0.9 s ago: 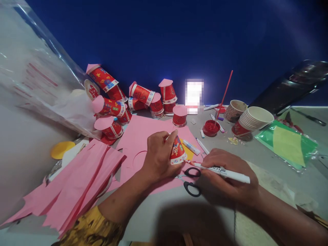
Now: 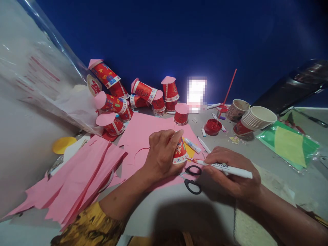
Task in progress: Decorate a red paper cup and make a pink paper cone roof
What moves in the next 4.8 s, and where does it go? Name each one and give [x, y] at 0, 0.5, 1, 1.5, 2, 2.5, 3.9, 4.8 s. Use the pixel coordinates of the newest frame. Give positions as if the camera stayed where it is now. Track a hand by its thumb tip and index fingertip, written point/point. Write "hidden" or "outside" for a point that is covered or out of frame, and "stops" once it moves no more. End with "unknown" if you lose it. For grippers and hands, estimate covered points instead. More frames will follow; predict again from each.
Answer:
red printed paper cup: [179, 150] [182, 153] [191, 156] [183, 146] [183, 146] [183, 147] [181, 151] [186, 158]
white acrylic marker with red-stained tip: [221, 168] [206, 144] [212, 143] [241, 164] [231, 168] [231, 163] [224, 170] [203, 145]
left hand: [185, 158]/[184, 132] [195, 167]/[183, 130] [192, 179]/[188, 133] [185, 161]/[181, 129] unknown
right hand: [207, 165]/[203, 167] [193, 179]/[197, 137] [197, 178]/[200, 137] [226, 163]/[215, 154] [211, 166]/[207, 164] [212, 162]/[209, 161] [206, 168]/[202, 168] [193, 175]/[194, 138]

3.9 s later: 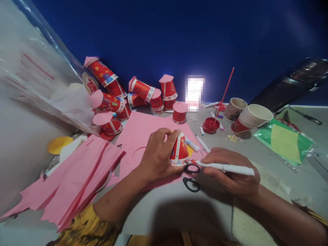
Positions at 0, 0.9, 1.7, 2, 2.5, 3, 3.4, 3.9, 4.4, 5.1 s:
red printed paper cup: [179, 150] [185, 157] [180, 142] [181, 143] [179, 144] [179, 144] [177, 145] [178, 147] stops
white acrylic marker with red-stained tip: [221, 167] [201, 143] [230, 165] [226, 162] [227, 159] [227, 162] [229, 159] [218, 169] [224, 165] [224, 160]
left hand: [190, 164]/[181, 131] [195, 174]/[188, 130] [184, 157]/[178, 127] [185, 158]/[179, 128] [185, 159]/[178, 127] [185, 160]/[177, 128] [186, 162]/[179, 128] [185, 162]/[179, 130] [186, 162]/[179, 129] [189, 164]/[179, 128]
right hand: [204, 166]/[200, 166] [191, 173]/[193, 137] [216, 163]/[206, 159] [212, 163]/[203, 158] [214, 160]/[207, 156] [216, 161]/[208, 160] [218, 159]/[211, 157] [209, 168]/[198, 166] [214, 165]/[205, 163] [212, 157]/[202, 155]

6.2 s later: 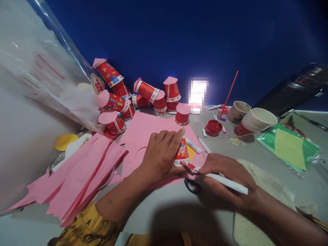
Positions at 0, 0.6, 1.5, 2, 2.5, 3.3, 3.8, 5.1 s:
red printed paper cup: [181, 152] [182, 152] [188, 149] [192, 149] [195, 150] [193, 146] [188, 142] [188, 144]
white acrylic marker with red-stained tip: [216, 178] [218, 175] [209, 140] [210, 139] [210, 137] [221, 140] [246, 153] [243, 152]
left hand: [193, 168]/[184, 130] [194, 169]/[185, 130] [197, 178]/[182, 129] [198, 177]/[185, 129] [197, 169]/[188, 133] [186, 161]/[185, 131] [190, 158]/[182, 128] [183, 159]/[182, 129]
right hand: [207, 179]/[197, 176] [209, 175]/[200, 173] [197, 171]/[200, 133] [198, 170]/[202, 131] [199, 175]/[202, 130] [208, 160]/[210, 131] [234, 150]/[228, 152] [231, 148]/[228, 154]

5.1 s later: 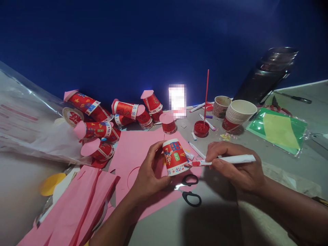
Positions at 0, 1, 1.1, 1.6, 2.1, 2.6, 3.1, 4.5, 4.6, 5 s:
red printed paper cup: [175, 157] [176, 155] [176, 155] [176, 156] [168, 149] [163, 147] [159, 145] [160, 144] [163, 145] [164, 147]
white acrylic marker with red-stained tip: [222, 161] [224, 154] [224, 155] [225, 151] [210, 132] [209, 122] [221, 126] [184, 112] [204, 109] [213, 128]
left hand: [174, 175]/[166, 142] [176, 174]/[165, 142] [176, 175]/[165, 142] [174, 174]/[164, 142] [170, 164]/[157, 140] [165, 159]/[152, 139] [166, 156]/[148, 138] [166, 153]/[150, 137] [167, 154]/[152, 137] [168, 157]/[153, 139]
right hand: [211, 157]/[209, 165] [213, 151]/[210, 158] [212, 152]/[210, 159] [217, 147]/[211, 156] [208, 133]/[202, 127] [210, 125]/[205, 123] [224, 128]/[219, 128] [189, 116]/[187, 113] [207, 113]/[203, 110] [213, 132]/[212, 129]

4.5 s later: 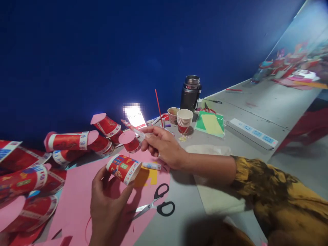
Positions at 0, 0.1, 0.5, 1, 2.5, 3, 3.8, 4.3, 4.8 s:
red printed paper cup: [124, 169] [127, 170] [129, 171] [129, 171] [132, 169] [129, 170] [126, 172] [138, 173] [149, 177]
white acrylic marker with red-stained tip: [138, 132] [155, 125] [173, 137] [172, 136] [176, 138] stops
cream cloth with striped band: [218, 186] [218, 186] [218, 186] [218, 186] [219, 180] [210, 170] [211, 175] stops
left hand: [131, 177]/[111, 165] [133, 177]/[113, 165] [135, 180]/[115, 166] [134, 178]/[116, 167] [140, 177]/[123, 163] unknown
right hand: [141, 135]/[140, 133] [156, 129]/[154, 127] [173, 141]/[172, 138] [177, 140]/[175, 139] [210, 190]/[203, 186] [206, 174]/[202, 177] [141, 195]/[147, 198] [156, 181]/[149, 156] [158, 187]/[147, 154]

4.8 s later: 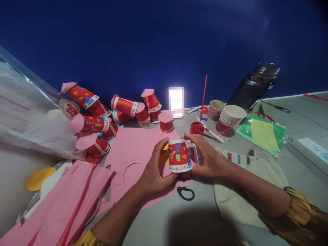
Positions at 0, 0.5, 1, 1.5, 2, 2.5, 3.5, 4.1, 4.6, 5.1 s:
red printed paper cup: [179, 156] [178, 159] [145, 136] [149, 137] [148, 137] [149, 138] [117, 126] [56, 181] [60, 180] [60, 180]
black-handled scissors: [181, 187] [181, 187] [181, 187] [181, 187] [177, 187] [177, 186] [179, 188] [175, 189] [176, 177] [190, 142]
left hand: [176, 172]/[169, 140] [174, 171]/[174, 143] [146, 145]/[140, 128] [152, 146]/[150, 132] [150, 143]/[136, 125] [148, 137]/[144, 123] [118, 123]/[111, 118] [52, 178]/[42, 178] [126, 188]/[131, 176] [149, 180]/[153, 179]
right hand: [185, 168]/[183, 135] [182, 174]/[180, 140] [192, 150]/[192, 153] [188, 177]/[190, 172] [189, 187]/[188, 183] [188, 184]/[185, 183] [189, 186]/[186, 184] [188, 187]/[183, 187] [186, 180]/[184, 180] [193, 151]/[190, 146]

